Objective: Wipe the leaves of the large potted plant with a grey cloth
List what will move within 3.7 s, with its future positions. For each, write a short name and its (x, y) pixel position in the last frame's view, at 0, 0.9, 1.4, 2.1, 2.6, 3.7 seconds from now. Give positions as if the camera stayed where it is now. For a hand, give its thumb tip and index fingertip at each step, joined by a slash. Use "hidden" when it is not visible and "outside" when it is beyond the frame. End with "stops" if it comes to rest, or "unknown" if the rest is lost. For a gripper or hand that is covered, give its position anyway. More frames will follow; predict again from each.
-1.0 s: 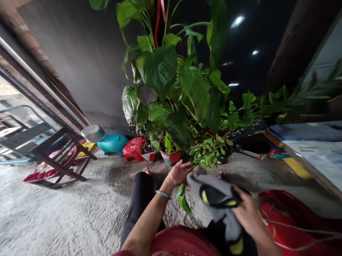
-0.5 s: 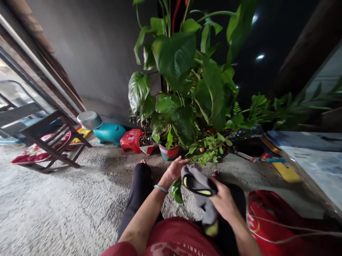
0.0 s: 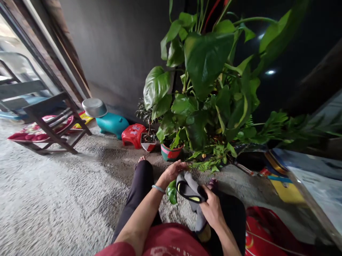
grey cloth with yellow underside: (192, 195) (170, 157) (170, 151) (179, 178) (179, 142) (175, 163)
right hand: (198, 193)/(195, 186) (178, 150)/(176, 143) (178, 147)/(178, 142) (183, 172)/(182, 169) (183, 149)/(185, 144) (178, 158)/(179, 154)

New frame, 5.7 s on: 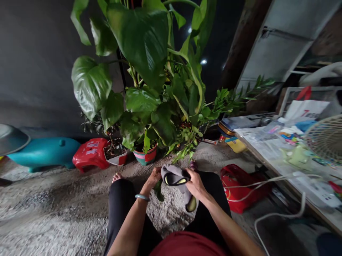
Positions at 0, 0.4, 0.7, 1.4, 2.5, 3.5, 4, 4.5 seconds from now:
grey cloth with yellow underside: (179, 181) (225, 152) (182, 180) (196, 154) (215, 159) (171, 176) (201, 147) (186, 149)
left hand: (168, 174)/(166, 175) (167, 170)/(165, 172) (162, 167)/(163, 166) (159, 167)/(159, 167) (156, 173)/(157, 170) (155, 172)/(155, 169) (168, 149)/(170, 140) (153, 153)/(163, 146)
right hand: (185, 179)/(180, 172) (223, 149)/(226, 146) (189, 171)/(189, 165) (196, 151)/(198, 145) (215, 156)/(218, 154) (177, 171)/(173, 166) (206, 144)/(208, 138) (192, 139)/(192, 138)

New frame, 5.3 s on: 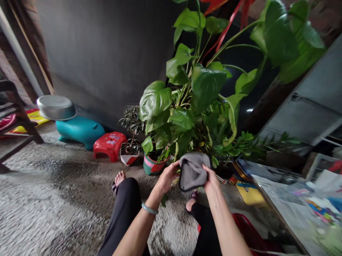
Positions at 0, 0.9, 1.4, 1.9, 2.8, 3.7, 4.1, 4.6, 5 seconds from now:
grey cloth with yellow underside: (193, 171) (202, 117) (185, 78) (174, 162) (284, 140) (259, 118) (238, 158) (209, 175) (250, 185)
left hand: (174, 163)/(181, 161) (177, 167)/(183, 163) (181, 173)/(184, 163) (177, 171)/(181, 167) (245, 149)/(241, 126) (220, 153)/(209, 130) (215, 153)/(205, 132) (261, 150)/(247, 123) (206, 155)/(203, 140)
right hand: (200, 161)/(200, 163) (203, 132)/(204, 124) (188, 100)/(185, 87) (189, 167)/(184, 156) (287, 145)/(297, 135) (262, 129)/(264, 120) (248, 153)/(249, 144) (214, 169)/(213, 164) (259, 179)/(260, 175)

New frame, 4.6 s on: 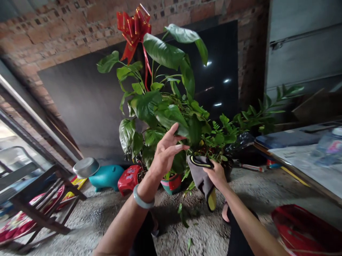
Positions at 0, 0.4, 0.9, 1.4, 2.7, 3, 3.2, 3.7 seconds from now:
grey cloth with yellow underside: (203, 175) (230, 171) (211, 161) (207, 182) (182, 173) (189, 175) (194, 177) (196, 169)
left hand: (182, 144)/(178, 123) (189, 158)/(183, 144) (185, 160)/(182, 146) (185, 166)/(187, 151) (136, 148)/(133, 150) (145, 152)/(144, 154) (159, 153)/(158, 155) (167, 147)/(164, 149)
right hand: (204, 167)/(203, 162) (233, 161)/(238, 155) (212, 151)/(215, 146) (208, 170)/(208, 166) (184, 163)/(185, 159) (190, 163)/(192, 158) (194, 164)/(197, 157) (198, 158)/(202, 152)

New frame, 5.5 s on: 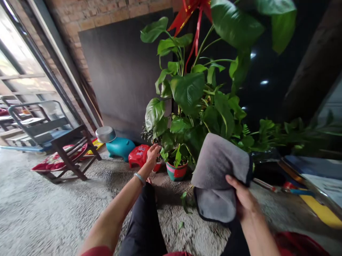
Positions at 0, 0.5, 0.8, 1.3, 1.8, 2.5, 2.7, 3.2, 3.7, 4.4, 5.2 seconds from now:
grey cloth with yellow underside: (220, 176) (174, 161) (184, 175) (173, 152) (174, 157) (189, 94) (173, 139) (167, 150) (187, 173) (199, 171) (212, 178)
left hand: (161, 147)/(158, 145) (164, 148)/(163, 149) (153, 134)/(152, 138) (168, 146)/(165, 146) unknown
right hand: (222, 173)/(220, 171) (177, 161)/(176, 153) (187, 169)/(190, 164) (178, 141)/(174, 134) (179, 152)/(176, 146) (190, 96)/(200, 90) (177, 123)/(175, 118) (176, 147)/(170, 139) (186, 199)/(192, 171) (233, 190)/(231, 191) unknown

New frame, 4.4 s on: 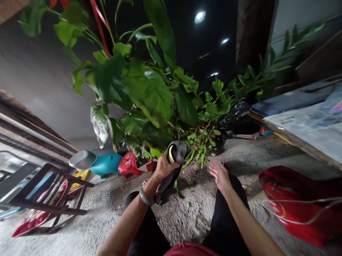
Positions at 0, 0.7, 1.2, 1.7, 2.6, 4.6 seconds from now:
grey cloth with yellow underside: (173, 161) (190, 159) (189, 153) (192, 155) hidden (183, 151)
left hand: (178, 159)/(174, 151) (198, 153)/(196, 148) (197, 152)/(195, 146) (198, 159)/(196, 150) unknown

